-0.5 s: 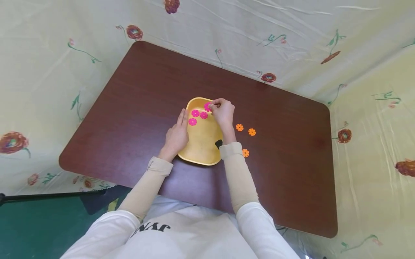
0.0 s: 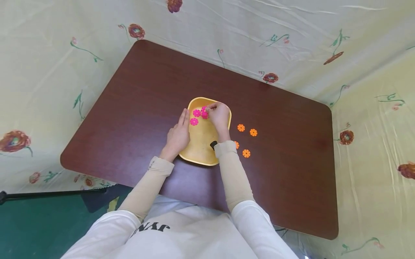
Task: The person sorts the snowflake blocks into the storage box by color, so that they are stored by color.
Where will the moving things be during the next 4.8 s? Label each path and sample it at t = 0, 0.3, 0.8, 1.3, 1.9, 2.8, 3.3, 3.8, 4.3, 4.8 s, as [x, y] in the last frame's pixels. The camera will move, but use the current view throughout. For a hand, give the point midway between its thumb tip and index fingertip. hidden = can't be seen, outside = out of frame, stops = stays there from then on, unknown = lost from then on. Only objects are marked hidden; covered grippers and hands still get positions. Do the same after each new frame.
pink snowflake block: [205, 110] [206, 116] [204, 123] stops
right hand: [201, 108] [201, 114] [200, 121] [201, 124] [201, 124] [204, 113] [214, 101] [227, 102] [235, 109] [235, 119]

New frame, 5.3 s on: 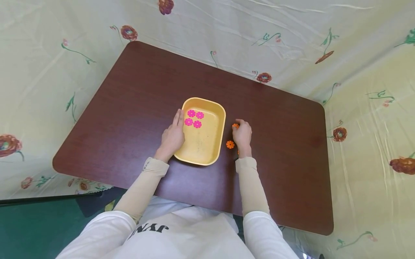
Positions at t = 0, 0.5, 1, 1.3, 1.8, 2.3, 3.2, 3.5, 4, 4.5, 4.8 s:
orange snowflake block: [235, 126] [236, 126] [235, 127] [236, 127] [236, 128] [237, 120] [223, 105] [216, 107] [213, 109] [204, 112] [199, 114]
right hand: [228, 123] [228, 124] [230, 125] [230, 126] [231, 126] [232, 118] [219, 104] [212, 105] [209, 107] [200, 109] [195, 112]

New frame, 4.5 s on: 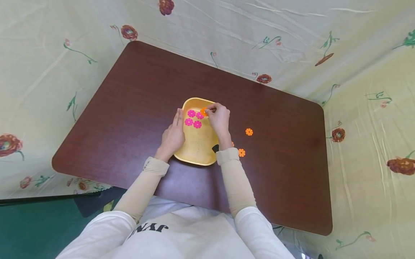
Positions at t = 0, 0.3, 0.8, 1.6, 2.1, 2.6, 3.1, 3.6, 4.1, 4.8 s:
orange snowflake block: [204, 112] [200, 114] [190, 124] [187, 130] stops
right hand: [200, 110] [196, 112] [187, 121] [182, 127] [182, 128] [183, 129] [183, 128] [182, 123] [183, 117] [192, 109]

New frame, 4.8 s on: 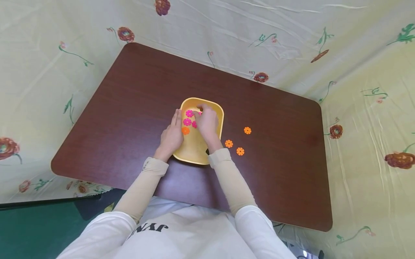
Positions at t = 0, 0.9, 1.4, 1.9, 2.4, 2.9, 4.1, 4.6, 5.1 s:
orange snowflake block: [247, 130] [247, 130] hidden hidden hidden [246, 132] [245, 132] [240, 123] [233, 116]
right hand: [189, 109] [211, 107] [226, 112] [231, 121] [235, 127] [240, 130] [239, 129] [235, 120] [228, 112]

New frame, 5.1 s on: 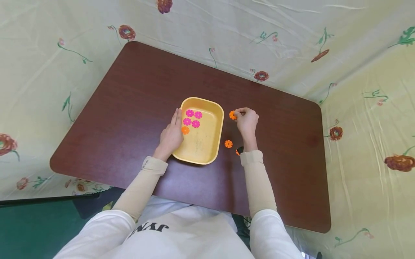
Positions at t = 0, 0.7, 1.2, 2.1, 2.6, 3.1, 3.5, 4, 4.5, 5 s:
orange snowflake block: [233, 115] [219, 111] [209, 113] [198, 119] [196, 127] [194, 132] stops
right hand: [228, 112] [214, 108] [205, 109] [193, 116] [193, 123] [192, 128] [192, 132] [192, 131] [191, 127] [193, 119]

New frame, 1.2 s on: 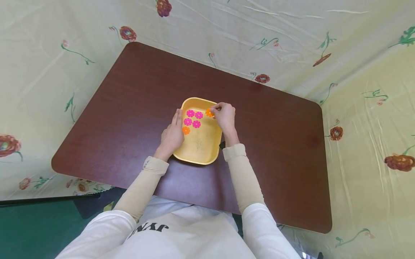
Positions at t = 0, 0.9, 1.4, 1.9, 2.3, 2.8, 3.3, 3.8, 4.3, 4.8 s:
orange snowflake block: [210, 113] [199, 119] [197, 127] [195, 132] stops
right hand: [205, 109] [194, 116] [193, 124] [193, 129] [192, 133] [192, 131] [192, 128] [194, 119] [213, 120] [222, 132]

